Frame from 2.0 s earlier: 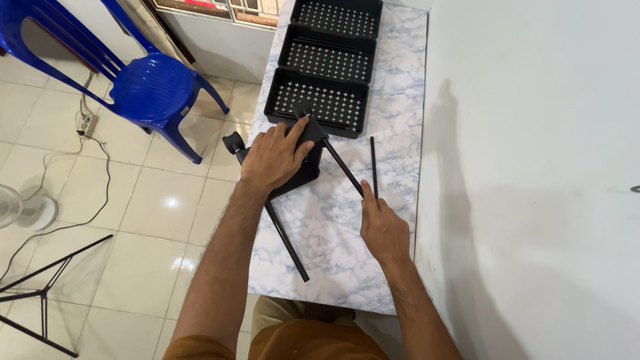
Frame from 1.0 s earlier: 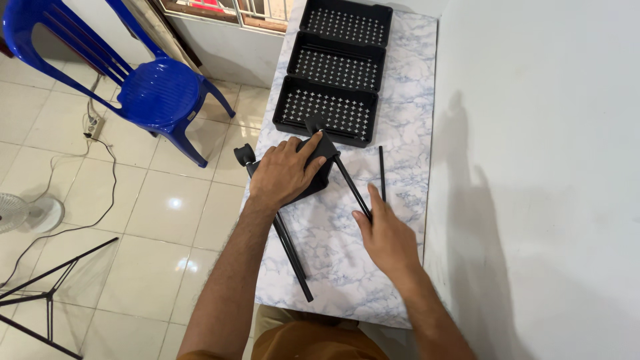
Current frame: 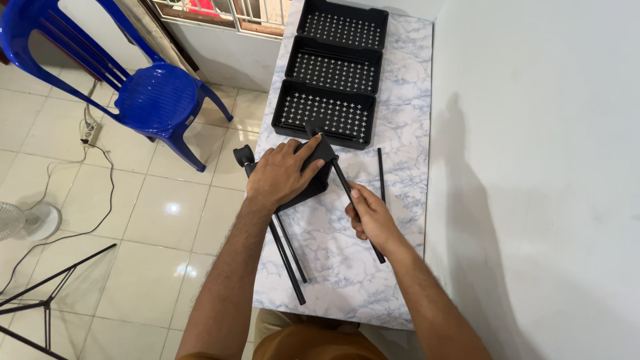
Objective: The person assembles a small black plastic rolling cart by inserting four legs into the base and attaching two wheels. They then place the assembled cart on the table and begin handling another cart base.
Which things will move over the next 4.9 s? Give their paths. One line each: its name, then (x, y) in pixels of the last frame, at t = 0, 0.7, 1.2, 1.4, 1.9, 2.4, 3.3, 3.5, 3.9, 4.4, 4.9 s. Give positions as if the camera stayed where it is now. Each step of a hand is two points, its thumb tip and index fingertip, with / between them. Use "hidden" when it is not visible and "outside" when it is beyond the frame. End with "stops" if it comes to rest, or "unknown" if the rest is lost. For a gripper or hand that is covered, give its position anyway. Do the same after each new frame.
black wheeled cart base: (306, 173) (307, 173) (308, 172) (308, 174) (300, 191) (308, 207) (315, 181) (321, 188) (322, 189) (305, 180) (292, 188)
black rod leg: (358, 210) (357, 201) (364, 208) (360, 211) (335, 223) (301, 264) (423, 199) (431, 188) (420, 170) (389, 153) (360, 142)
left hand: (322, 163)/(315, 135) (323, 162)/(316, 134) (325, 168)/(318, 134) (323, 170)/(317, 136) (285, 181)/(273, 148) (262, 213)/(248, 183) (264, 241)/(244, 212) (266, 238)/(251, 211) (270, 184)/(256, 162) (279, 183)/(261, 164) (276, 195)/(258, 176)
right hand: (354, 191)/(346, 182) (353, 204)/(352, 169) (351, 181)/(344, 169) (370, 177)/(354, 174) (354, 199)/(372, 176) (367, 196)/(372, 180) (353, 153)/(349, 137) (341, 155)/(336, 142) (324, 177)/(313, 169) (309, 192)/(298, 188) (304, 204)/(291, 199)

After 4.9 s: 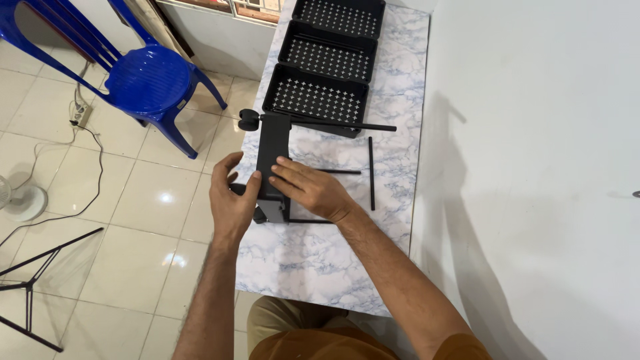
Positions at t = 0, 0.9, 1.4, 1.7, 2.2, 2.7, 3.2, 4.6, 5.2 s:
black wheeled cart base: (274, 168) (277, 168) (281, 164) (279, 166) (274, 165) (269, 158) stops
black rod leg: (344, 125) (341, 119) (344, 122) (344, 124) (339, 118) (335, 111) stops
black rod leg: (371, 173) (371, 167) (374, 178) (372, 184) (400, 155) (319, 185) (322, 191) (331, 190) (330, 189)
left hand: (257, 174)/(241, 154) (261, 170)/(269, 142) (261, 167)/(272, 141) (260, 168)/(271, 143) (260, 159)/(270, 138) (259, 143)/(270, 130) (260, 142)/(269, 131) (268, 145)/(268, 127) (266, 142)/(266, 121)
right hand: (286, 185)/(273, 179) (361, 186)/(359, 172) (378, 219)/(377, 211) (378, 221)/(382, 211) (370, 182)/(369, 178) (343, 195)/(340, 194) (334, 198)/(340, 199) (321, 201)/(322, 180) (305, 191)/(304, 179)

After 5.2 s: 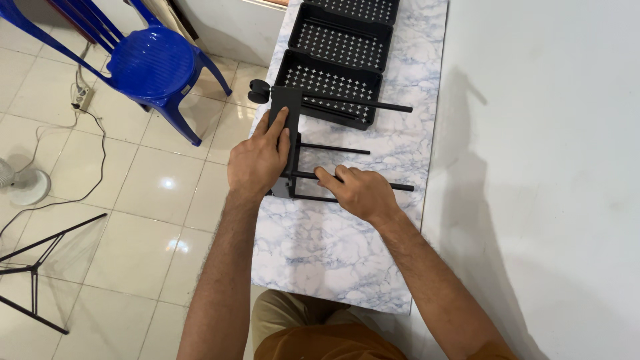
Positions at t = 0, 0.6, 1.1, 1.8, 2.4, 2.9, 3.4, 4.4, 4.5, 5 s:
black wheeled cart base: (286, 145) (288, 145) (287, 144) (287, 145) (290, 145) (289, 143) (272, 140) (290, 170) (291, 171) (289, 178)
black rod leg: (357, 101) (358, 100) (357, 99) (357, 101) (361, 100) (359, 117) (341, 106) (232, 89) (228, 89) (240, 113)
black rod leg: (350, 181) (352, 178) (351, 178) (350, 180) (354, 180) (332, 194) (329, 186) (246, 176) (237, 175) (230, 194)
left hand: (285, 131)/(284, 109) (283, 132)/(283, 108) (283, 130)/(281, 107) (308, 140)/(274, 102) (303, 146)/(273, 104) (291, 139)/(276, 107) (274, 137)/(253, 106) (233, 169)/(224, 147) (228, 172)/(222, 152) (237, 178)/(236, 154)
right hand: (323, 182)/(322, 170) (318, 183)/(321, 156) (335, 175)/(320, 167) (320, 183)/(317, 171) (360, 184)/(362, 165) (329, 205)/(329, 190) (340, 195)/(340, 182) (363, 179)/(392, 153) (368, 178)/(393, 153) (368, 193)/(370, 171)

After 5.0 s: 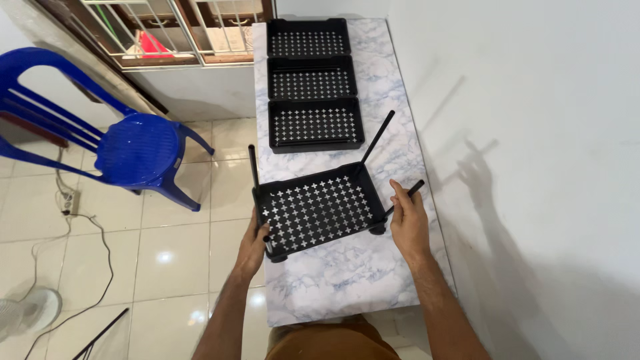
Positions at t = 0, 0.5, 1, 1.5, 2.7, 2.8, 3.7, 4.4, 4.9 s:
black wheeled cart base: (317, 211) (327, 203) (330, 201) (346, 199) (402, 181) (402, 176) (400, 142) (411, 130) (410, 132)
black rod leg: (254, 167) (266, 172) (266, 198) (288, 216) (371, 228) (371, 224) (395, 182) (422, 161) (410, 164)
black rod leg: (268, 244) (281, 242) (313, 257) (352, 258) (455, 227) (457, 218) (462, 163) (477, 155) (479, 159)
left hand: (266, 226)/(257, 204) (284, 220)/(274, 199) (293, 226)/(268, 213) (301, 218)/(296, 213) (388, 226)/(379, 221) (390, 222)/(382, 216) (387, 180)/(378, 161) (326, 158)/(318, 141) (319, 162)/(317, 152)
right hand: (396, 201)/(391, 181) (397, 192)/(393, 177) (402, 170)/(394, 159) (407, 158)/(403, 147) (484, 225)/(462, 214) (483, 211)/(466, 203) (456, 155)/(468, 138) (443, 134)/(434, 122) (422, 138)/(414, 129)

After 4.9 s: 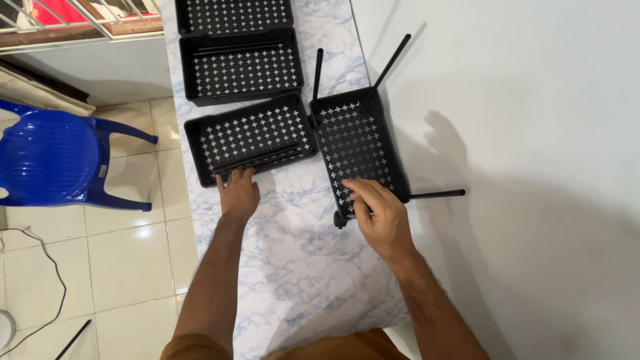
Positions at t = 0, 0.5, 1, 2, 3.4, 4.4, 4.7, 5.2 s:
black rod leg: (437, 194) (441, 191) (441, 185) (434, 181) stops
black perforated tray: (251, 139) (256, 168) (271, 195) (279, 232) (266, 265) (262, 244) (261, 224) (262, 214)
black rod leg: hidden hidden hidden hidden (286, 254) (278, 243) (276, 217) (290, 239)
left hand: (254, 185)/(251, 170) (266, 207)/(268, 201) (293, 234)/(289, 234) (246, 271)/(247, 259) (237, 309)/(231, 282) (227, 292)/(231, 282) (236, 277)/(238, 267) (245, 273)/(222, 248)
right hand: (360, 194)/(348, 181) (354, 204)/(345, 192) (356, 219)/(346, 209) (301, 281)/(289, 253) (299, 286)/(292, 263) (294, 267)/(297, 263) (297, 243)/(301, 240) (293, 244)/(295, 239)

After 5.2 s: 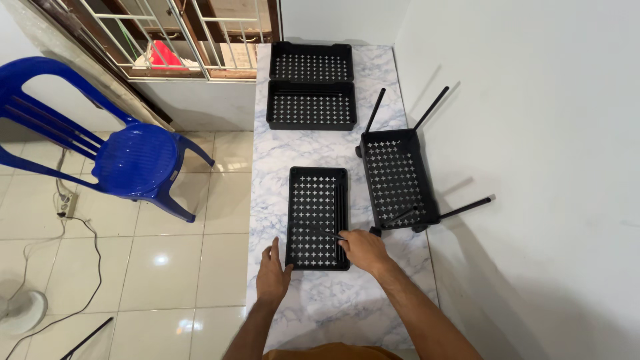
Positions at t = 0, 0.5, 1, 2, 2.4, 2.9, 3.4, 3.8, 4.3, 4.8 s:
black rod leg: (340, 237) (320, 247) (316, 252) (300, 253) (291, 257) (282, 260) (288, 255) stops
left hand: (290, 266)/(276, 240) (296, 264)/(290, 253) (293, 267)/(296, 256) (291, 267)/(290, 256) (289, 268)/(290, 256) (283, 267)/(286, 263) (273, 261)/(278, 237) (296, 264)/(292, 254) (299, 245)/(287, 264) (294, 241)/(294, 258)
right hand: (342, 241)/(342, 240) (345, 249)/(340, 241) (339, 247)/(331, 243) (306, 251)/(299, 244) (306, 254)/(302, 256) (297, 261)/(293, 258) (301, 269)/(302, 237) (321, 287)/(317, 256) (324, 288)/(316, 257) (325, 285)/(319, 257)

